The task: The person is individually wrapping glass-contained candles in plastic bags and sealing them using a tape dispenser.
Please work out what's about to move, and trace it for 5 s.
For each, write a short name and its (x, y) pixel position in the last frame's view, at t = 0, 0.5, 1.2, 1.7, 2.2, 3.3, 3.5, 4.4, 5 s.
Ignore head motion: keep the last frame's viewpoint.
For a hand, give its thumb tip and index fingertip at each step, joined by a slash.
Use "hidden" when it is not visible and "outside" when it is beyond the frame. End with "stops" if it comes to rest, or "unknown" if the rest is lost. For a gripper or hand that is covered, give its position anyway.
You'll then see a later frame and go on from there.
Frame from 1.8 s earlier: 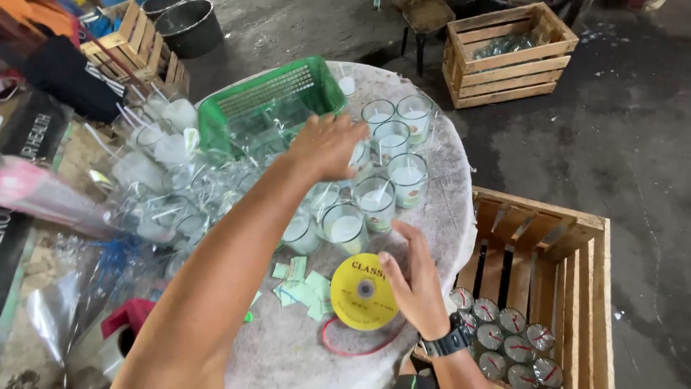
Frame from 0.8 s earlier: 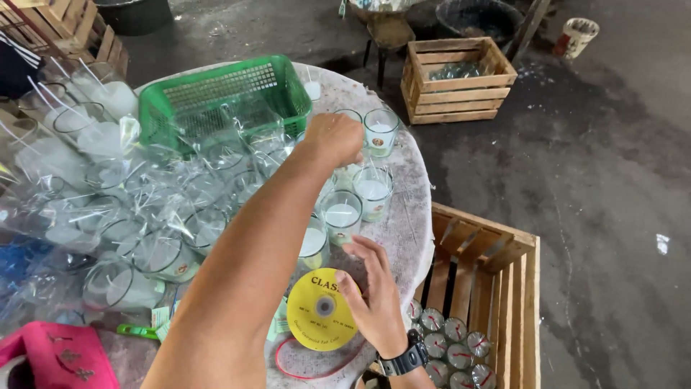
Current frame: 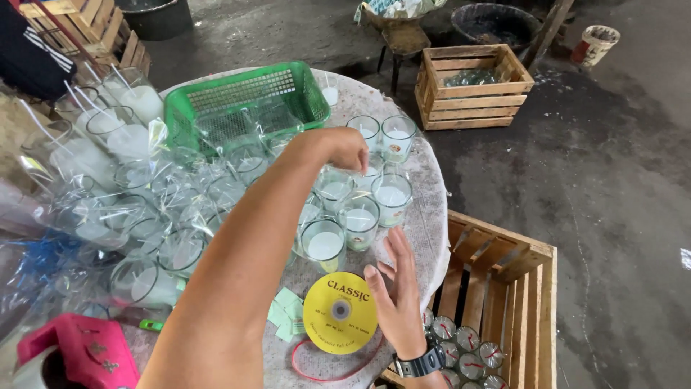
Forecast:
white candle in labeled glass: (365, 173) (357, 167) (273, 200) (227, 363) (233, 364) stops
left hand: (353, 165)/(364, 177) (323, 161)/(346, 151) (240, 152)/(249, 166) outside outside outside outside (10, 378)/outside (35, 348)/(25, 358)
right hand: (370, 270)/(390, 230) (369, 271)/(388, 232) (366, 271)/(381, 239) (343, 281)/(360, 253) outside outside/(212, 378) outside/(215, 377) outside/(212, 386) outside/(215, 381)

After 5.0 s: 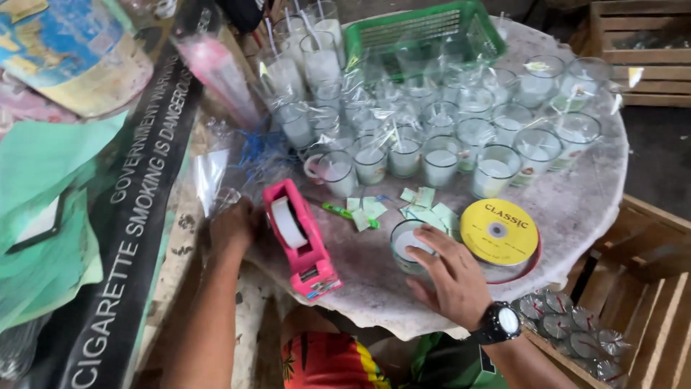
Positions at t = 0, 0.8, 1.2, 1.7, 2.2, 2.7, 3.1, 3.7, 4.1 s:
white candle in labeled glass: (411, 245) (411, 245) (411, 245) (411, 245) (411, 245) (411, 245) (411, 245) (414, 295) (392, 374)
clear plastic wrapper: (221, 184) (237, 173) (239, 183) (221, 178) (224, 205) (354, 339) (375, 366) outside (367, 382)
left hand: (260, 209)/(250, 215) (243, 180)/(232, 185) (219, 160)/(206, 172) (173, 132)/(177, 137) (190, 231)/(219, 214) (284, 383)/(300, 377) (304, 354)/(311, 358) outside (282, 348)/(295, 351)
right hand: (405, 279)/(411, 249) (411, 281)/(414, 253) (408, 284)/(408, 254) (403, 286)/(407, 256) (421, 341)/(421, 297) (437, 331)/(425, 331) (463, 328)/(442, 318) (405, 312)/(410, 273) (414, 386)/(373, 355)

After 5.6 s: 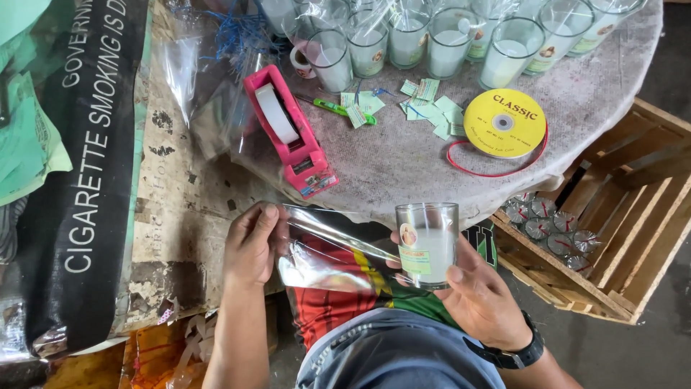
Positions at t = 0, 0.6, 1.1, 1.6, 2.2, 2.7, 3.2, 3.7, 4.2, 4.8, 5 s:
white candle in labeled glass: (428, 245) (460, 264) (482, 261) (458, 257) (439, 267) (395, 269) (403, 283) (400, 281) (441, 286) (461, 277) (459, 280)
clear plastic wrapper: (351, 249) (408, 248) (456, 246) (450, 240) (433, 261) (388, 290) (397, 293) (400, 284) (420, 271) (379, 240) (398, 233)
pink tape dispenser: (288, 131) (288, 131) (285, 141) (277, 109) stops
left hand: (273, 207)/(285, 218) (292, 153)/(289, 167) (297, 192)/(308, 206) (252, 147)/(257, 145) (268, 169)/(270, 176) (382, 315)/(378, 309) (409, 289)/(424, 254) (421, 336)/(437, 250) (366, 287)/(407, 282) (310, 211)/(331, 223) (326, 197)/(338, 217)
right hand: (451, 272)/(428, 211) (480, 294)/(453, 236) (509, 286)/(477, 234) (479, 285)/(454, 231) (461, 292)/(434, 238) (411, 298)/(403, 234) (413, 303)/(419, 245) (403, 325)/(415, 244) (481, 321)/(459, 221) (507, 282)/(432, 244) (501, 278)/(431, 237)

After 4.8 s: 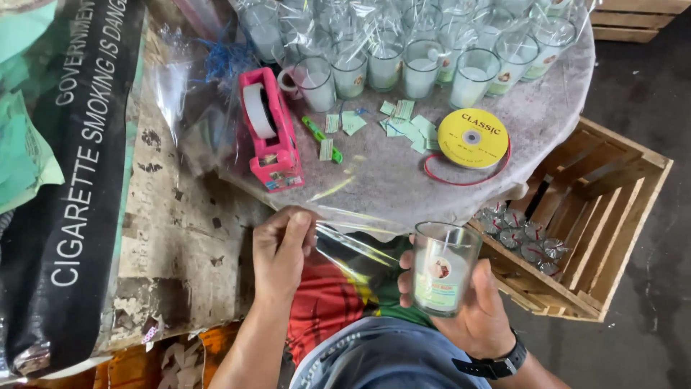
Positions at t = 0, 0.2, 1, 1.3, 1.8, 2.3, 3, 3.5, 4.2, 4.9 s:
white candle in labeled glass: (443, 269) (441, 274) (418, 280) (413, 275) (413, 279) (428, 270) (430, 267) (415, 256) (334, 201) (325, 185)
clear plastic wrapper: (367, 238) (384, 233) (408, 248) (415, 242) (420, 243) (429, 237) (431, 234) (416, 222) (333, 174) (332, 158)
left hand: (303, 214)/(321, 226) (316, 201)/(328, 221) (363, 206)/(359, 221) (383, 214)/(372, 228) (400, 223)/(387, 242) (398, 271)/(383, 272) (396, 268)/(373, 266) (407, 268)/(382, 269) (250, 139)/(251, 159) (269, 181)/(267, 182)
right hand: (483, 266)/(415, 240) (477, 266)/(414, 236) (454, 270)/(395, 247) (456, 256)/(393, 245) (440, 275)/(395, 252) (456, 267)/(407, 250) (452, 270)/(400, 230) (413, 262)/(411, 237) (339, 210)/(317, 190) (325, 187)/(317, 170)

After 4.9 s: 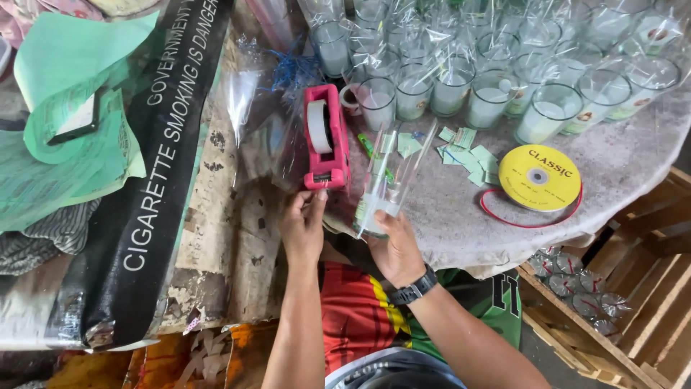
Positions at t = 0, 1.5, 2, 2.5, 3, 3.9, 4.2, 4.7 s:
white candle in labeled glass: (378, 207) (446, 301) (466, 263) (378, 196) (412, 230) (458, 200) (453, 188) (459, 187)
clear plastic wrapper: (389, 182) (457, 259) (469, 233) (384, 175) (415, 204) (452, 192) stops
pink tape dispenser: (324, 136) (323, 151) (323, 151) (323, 136) (326, 144) stops
left hand: (323, 196)/(320, 195) (425, 325)/(391, 296) (311, 162)/(312, 197) (333, 192)/(332, 196) (303, 221)/(302, 225) (445, 240)/(439, 249) (402, 217)/(403, 223) (430, 194)/(437, 196)
right hand: (378, 210)/(371, 190) (451, 338)/(450, 245) (489, 266)/(425, 241) (396, 194)/(364, 182) (430, 230)/(401, 219) (456, 222)/(456, 185) (450, 215)/(472, 150) (446, 207)/(480, 161)

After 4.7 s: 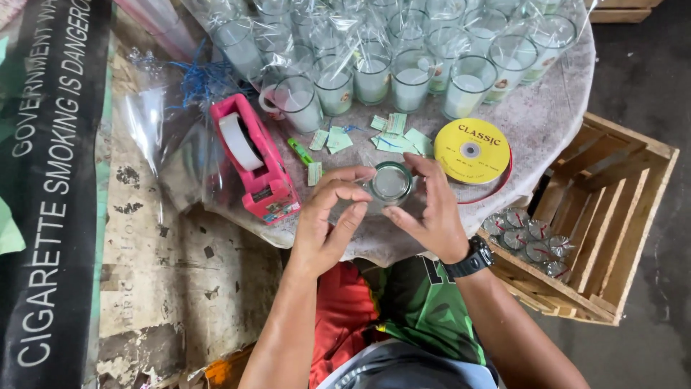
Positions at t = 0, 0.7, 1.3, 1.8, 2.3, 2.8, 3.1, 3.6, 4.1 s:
white candle in labeled glass: (390, 185) (386, 184) (395, 192) (396, 192) stops
clear plastic wrapper: (388, 194) (384, 195) (393, 202) (395, 202) (398, 197) stops
left hand: (359, 201)/(367, 201) (352, 208)/(357, 198) (368, 232)/(374, 222) (379, 217)/(392, 213) (390, 202)/(403, 201) (399, 199)/(391, 193) (399, 204)/(400, 204) (397, 202)/(399, 198) (410, 200)/(400, 190)
right hand: (384, 205)/(408, 152) (400, 201)/(402, 169) (386, 219)/(388, 155) (390, 240)/(401, 153) (397, 217)/(400, 159) (396, 212)/(397, 165) (393, 233)/(398, 163) (400, 211)/(398, 165) (399, 212)/(399, 164)

